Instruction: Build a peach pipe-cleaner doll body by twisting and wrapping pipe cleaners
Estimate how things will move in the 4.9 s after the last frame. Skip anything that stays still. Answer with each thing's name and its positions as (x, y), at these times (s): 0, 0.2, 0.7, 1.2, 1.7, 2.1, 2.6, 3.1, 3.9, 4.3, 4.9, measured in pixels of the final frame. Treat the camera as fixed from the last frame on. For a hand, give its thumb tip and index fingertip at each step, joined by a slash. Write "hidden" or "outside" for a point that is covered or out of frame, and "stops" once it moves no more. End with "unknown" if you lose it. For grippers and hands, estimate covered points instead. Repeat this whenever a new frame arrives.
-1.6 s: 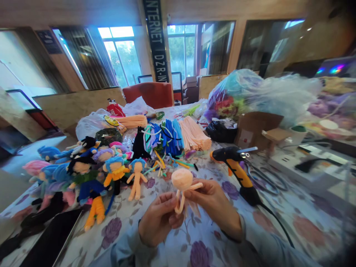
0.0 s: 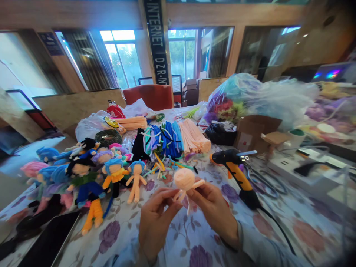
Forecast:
peach pipe-cleaner doll body: (185, 191) (185, 191) (185, 193) (185, 192) (181, 196) (180, 195) (180, 198) (181, 196) (173, 190) (175, 190) (169, 190)
left hand: (182, 202)/(179, 193) (180, 198)/(178, 193) (175, 197)/(176, 200) (182, 201)/(178, 194) (176, 195)/(177, 199) (176, 193)/(176, 196) (175, 193)/(176, 200) (180, 195)/(181, 194) (178, 194)/(180, 195) (180, 194)/(181, 195) (175, 191)/(175, 196)
right hand: (187, 189)/(188, 194) (186, 189)/(187, 195) (185, 192)/(185, 196) (186, 190)/(184, 195) (181, 196)/(180, 199) (180, 196)/(180, 201) (180, 195)/(180, 202) (182, 193)/(182, 198) (177, 200)/(180, 205) (179, 199)/(185, 208) (176, 205)/(180, 209)

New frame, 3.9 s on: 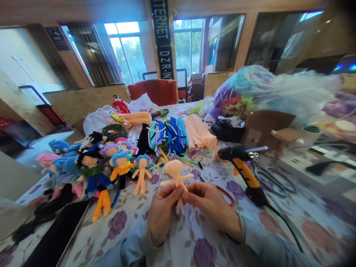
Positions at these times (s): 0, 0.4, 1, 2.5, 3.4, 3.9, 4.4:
peach pipe-cleaner doll body: (178, 184) (180, 183) (174, 184) (179, 185) (171, 181) (171, 180) (169, 179)
left hand: (183, 187)/(185, 188) (185, 188)/(186, 189) (180, 185)/(180, 189) (183, 188)/(183, 194) (177, 182)/(178, 185) (176, 183)/(177, 185) (173, 181)/(174, 184)
right hand: (182, 193)/(185, 198) (185, 192)/(190, 201) (181, 198)/(185, 202) (189, 187)/(189, 185) (202, 172)/(201, 187) unknown

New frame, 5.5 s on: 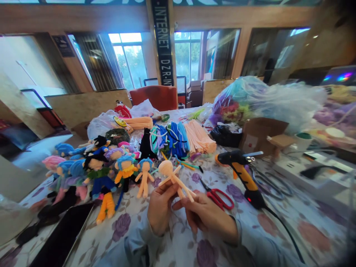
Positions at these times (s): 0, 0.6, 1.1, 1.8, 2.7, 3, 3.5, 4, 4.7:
peach pipe-cleaner doll body: (172, 178) (172, 176) (171, 176) (187, 183) (196, 180) (196, 181) (198, 180) stops
left hand: (180, 183)/(179, 181) (179, 183)/(178, 180) (179, 183)/(177, 181) (188, 192)/(188, 184) (194, 195)/(197, 199) (196, 202)/(192, 202) (193, 200)/(198, 200) (194, 197)/(198, 207) (197, 199)/(199, 213)
right hand: (181, 198)/(181, 220) (182, 196)/(180, 218) (180, 198)/(176, 215) (187, 186)/(184, 188) (193, 178)/(198, 184) (194, 179)/(196, 185) (193, 180)/(198, 187) stops

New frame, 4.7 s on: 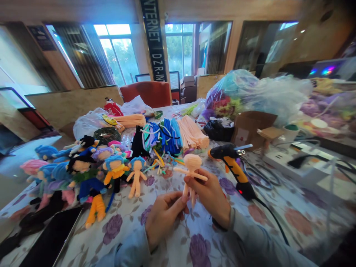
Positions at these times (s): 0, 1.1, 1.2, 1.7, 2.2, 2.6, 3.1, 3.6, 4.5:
peach pipe-cleaner doll body: (191, 177) (190, 177) (186, 180) (178, 188) (176, 186) (169, 186) (160, 182) (157, 182) (165, 184)
left hand: (189, 196)/(191, 210) (185, 199)/(187, 210) (185, 197)/(186, 203) (180, 197)/(181, 187) (178, 191)/(180, 187) (173, 183)/(174, 191) (164, 179)/(165, 186) (161, 177)/(162, 183) (168, 181)/(169, 190)
right hand: (185, 178)/(191, 184) (183, 178)/(188, 185) (181, 182)/(186, 187) (175, 189)/(174, 194) (176, 189)/(173, 196) (173, 192)/(173, 196) (173, 194)/(173, 203) (177, 188)/(174, 204) (175, 197)/(176, 211)

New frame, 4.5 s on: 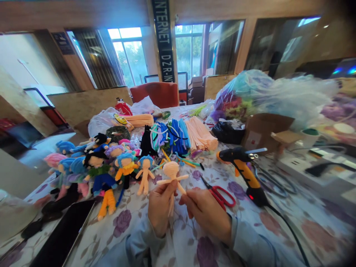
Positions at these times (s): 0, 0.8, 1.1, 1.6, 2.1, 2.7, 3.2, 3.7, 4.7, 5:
peach pipe-cleaner doll body: (173, 182) (185, 185) (185, 186) (190, 186) (189, 187) (191, 185) (188, 186) (185, 194) (191, 183) (194, 181)
left hand: (177, 180)/(177, 189) (186, 186)/(183, 184) (185, 187)/(184, 187) (185, 186)/(185, 187) (185, 189)/(184, 191) (181, 184)/(182, 190) (172, 177)/(173, 188) (179, 189)/(183, 190) (180, 184)/(176, 189) (146, 238)/(138, 246)
right hand: (183, 196)/(184, 210) (186, 186)/(186, 192) (186, 188)/(187, 191) (186, 185)/(193, 189) (185, 188)/(190, 191) (186, 186)/(191, 190) (186, 186)/(189, 192) (184, 195)/(184, 197) (192, 181)/(192, 188) (194, 178)/(193, 185)

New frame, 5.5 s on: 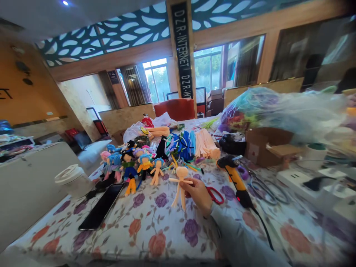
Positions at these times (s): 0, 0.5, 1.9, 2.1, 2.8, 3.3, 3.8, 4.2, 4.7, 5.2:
peach pipe-cleaner doll body: (181, 184) (182, 185) (183, 179) (183, 179) (185, 181) (183, 183) (186, 180) stops
right hand: (180, 182)/(181, 186) (181, 183)/(182, 189) (180, 179)/(182, 184) (180, 178)/(182, 185) (181, 186)/(184, 186) (182, 189)/(182, 188) (184, 185)/(184, 184) (183, 184)/(184, 184) stops

